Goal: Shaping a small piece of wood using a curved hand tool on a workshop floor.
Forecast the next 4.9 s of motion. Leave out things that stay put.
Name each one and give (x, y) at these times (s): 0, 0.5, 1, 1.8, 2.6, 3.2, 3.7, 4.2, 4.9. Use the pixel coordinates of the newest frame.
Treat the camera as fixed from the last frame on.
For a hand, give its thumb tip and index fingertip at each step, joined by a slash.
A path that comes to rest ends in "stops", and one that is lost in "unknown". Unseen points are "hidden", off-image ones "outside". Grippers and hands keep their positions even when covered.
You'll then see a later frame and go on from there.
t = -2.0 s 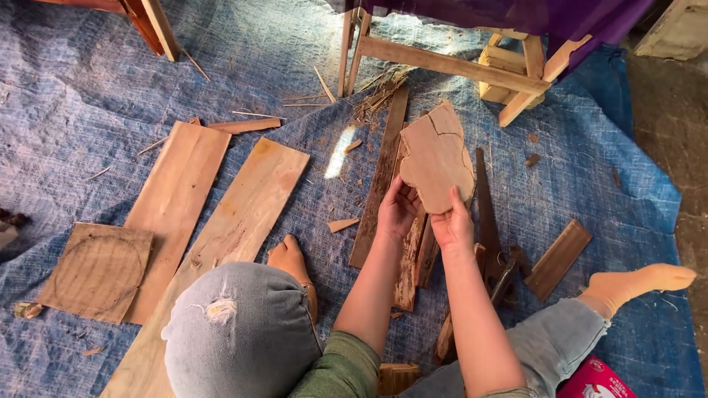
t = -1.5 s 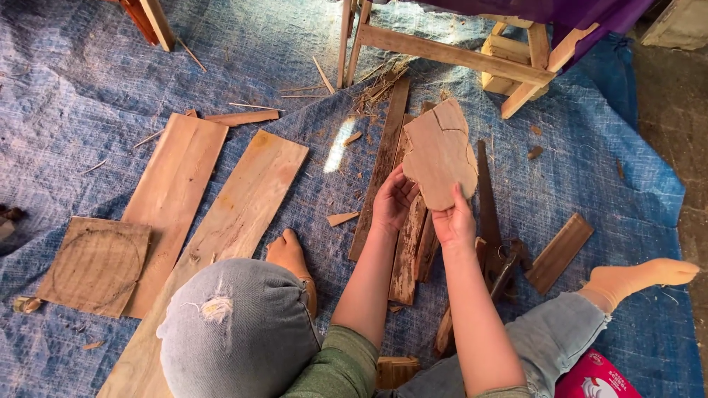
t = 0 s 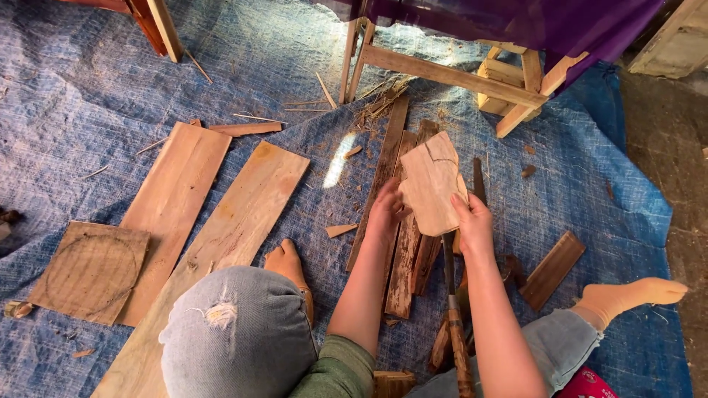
small scalloped wood piece with drawn outline: (433, 182) (435, 184) (444, 186) (451, 186) (428, 173) (428, 186) (423, 186) stops
left hand: (398, 192)/(396, 178) (398, 189)/(400, 179) (406, 191)/(398, 175) (412, 194)/(412, 179) (405, 193)/(400, 180) (404, 200)/(402, 189) (400, 202)/(397, 193) (410, 203)/(404, 192) (406, 205)/(401, 197)
right hand: (455, 196)/(458, 191) (457, 199)/(461, 193) (465, 202)/(468, 196) (473, 204)/(476, 199) (681, 282)/(699, 278) (500, 308)/(498, 297) (445, 294)/(442, 286) stops

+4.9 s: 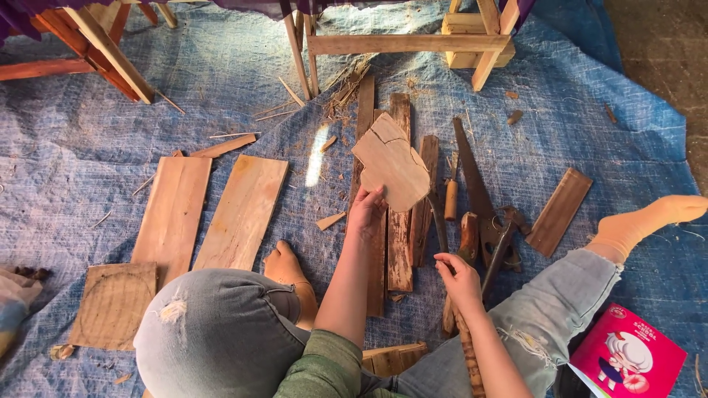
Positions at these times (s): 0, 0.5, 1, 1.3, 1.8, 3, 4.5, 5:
small scalloped wood piece with drawn outline: (392, 163) (390, 163) (390, 165) (393, 167) (394, 169) (398, 177) (393, 175) (398, 180)

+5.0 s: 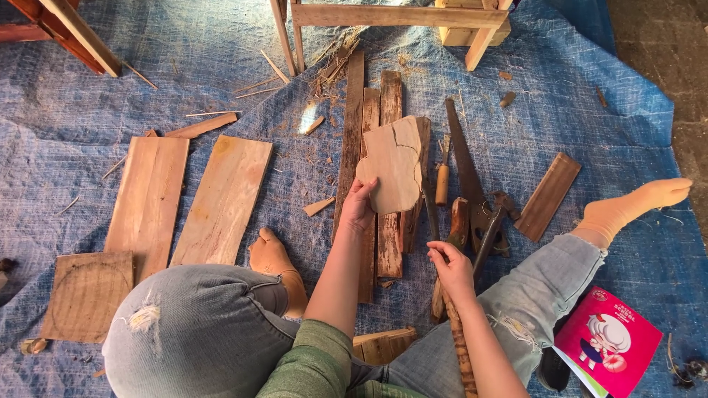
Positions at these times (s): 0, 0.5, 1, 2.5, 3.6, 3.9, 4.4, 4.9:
small scalloped wood piece with drawn outline: (391, 165) (417, 158) (421, 146) (449, 165) (452, 164) (448, 175) (402, 198) (390, 191)
left hand: (374, 181)/(369, 172) (392, 169)/(373, 153) (431, 175)/(444, 152) (397, 173)/(402, 148) (405, 174)/(408, 152) (392, 167)/(386, 153) (387, 179)/(384, 174) (376, 178)/(373, 174)
right hand: (432, 251)/(428, 245) (420, 191)/(422, 188) (426, 187)/(419, 189) (443, 201)/(447, 196) (443, 201)/(447, 196) (444, 210)/(448, 206) (451, 252)/(469, 236) (439, 268)/(433, 256)

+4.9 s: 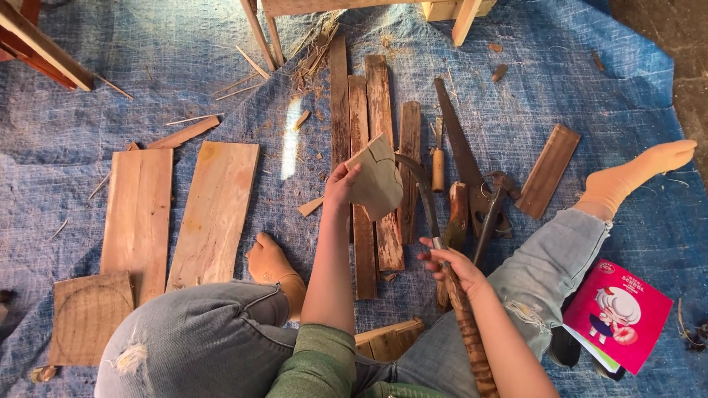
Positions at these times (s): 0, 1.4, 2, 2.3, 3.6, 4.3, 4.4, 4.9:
small scalloped wood piece with drawn outline: (374, 178) (380, 176) (390, 184) (391, 180) (385, 185) (396, 190) (398, 190) (396, 184)
left hand: (358, 166)/(355, 162) (349, 165)/(349, 164) (359, 160)/(362, 161) (362, 160)/(366, 162) (358, 161)/(364, 162) (371, 163)/(376, 165) (372, 163)/(377, 164) (363, 158)/(370, 159)
right hand: (429, 251)/(423, 239) (437, 261)/(445, 249) (429, 215)/(427, 192) (395, 208)/(389, 183) (407, 197)/(407, 172) (401, 173)/(413, 168) (405, 172)/(413, 166) (422, 192)/(424, 182)

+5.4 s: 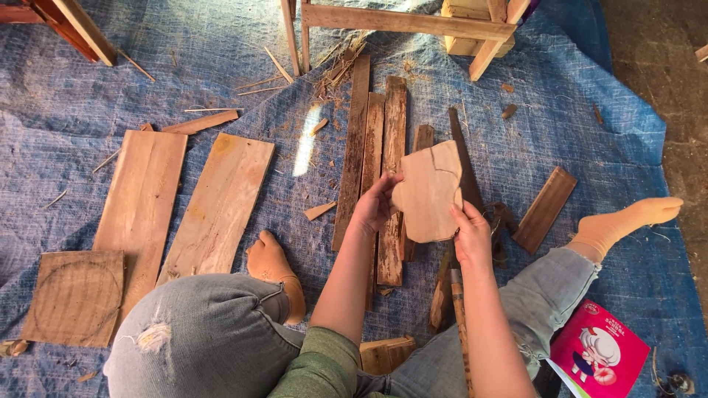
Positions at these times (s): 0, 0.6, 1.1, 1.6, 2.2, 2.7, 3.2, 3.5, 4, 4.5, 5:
small scalloped wood piece with drawn outline: (429, 191) (437, 183) (442, 180) (445, 179) (442, 178) (441, 180) (442, 181) (445, 181) (449, 175) (442, 201) (426, 170)
curved billhook with long wooden handle: (456, 277) (456, 277) (456, 277) (456, 277) (456, 277) (456, 277) (456, 277) (456, 277) (456, 277) (456, 277) (471, 228)
left hand: (384, 173)/(400, 177) (405, 189)/(402, 169) (406, 189)/(407, 181) (402, 177)/(405, 173) (394, 175)/(408, 181) (393, 175)/(403, 177) (400, 177)/(400, 167) (401, 177)/(403, 168) (405, 167)/(410, 166) (416, 150)/(460, 163) (405, 174)/(404, 169)
right hand: (455, 208)/(457, 199) (461, 200)/(464, 192) (463, 197)/(467, 189) (462, 197)/(466, 189) (455, 199)/(462, 190) (452, 203)/(457, 195) (450, 206)/(456, 198) (454, 207)/(458, 199) (465, 194)/(470, 185) (465, 212)/(460, 207) (454, 229)/(468, 216)

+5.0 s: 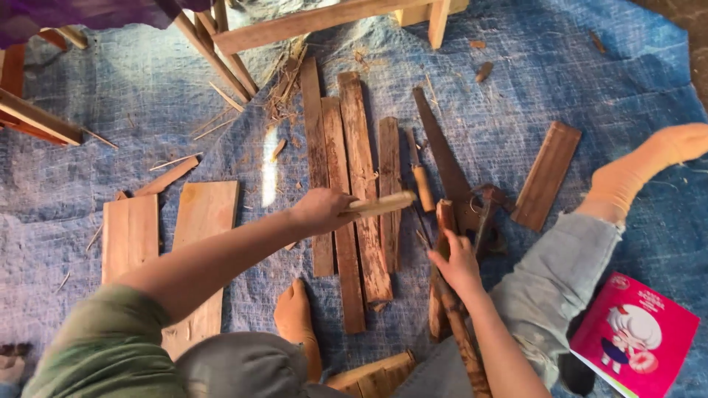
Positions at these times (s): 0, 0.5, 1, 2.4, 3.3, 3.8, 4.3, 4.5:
small scalloped wood piece with drawn outline: (378, 206) (358, 205) (357, 209) (336, 221) stops
curved billhook with long wooden handle: (439, 271) (456, 262) (413, 262) (408, 273) (407, 268) (407, 267) (405, 267) (409, 272)
left hand: (353, 218)/(354, 207) (342, 215)/(334, 214) (341, 215)/(335, 208) (315, 232)/(312, 219) (313, 234)/(307, 227) stops
right hand: (430, 254)/(446, 232) (442, 254)/(443, 242) (392, 248)/(386, 242) (389, 253)/(391, 261) (387, 249)/(390, 258) (384, 246)/(391, 257) (382, 246)/(394, 263) (384, 252)/(399, 269)

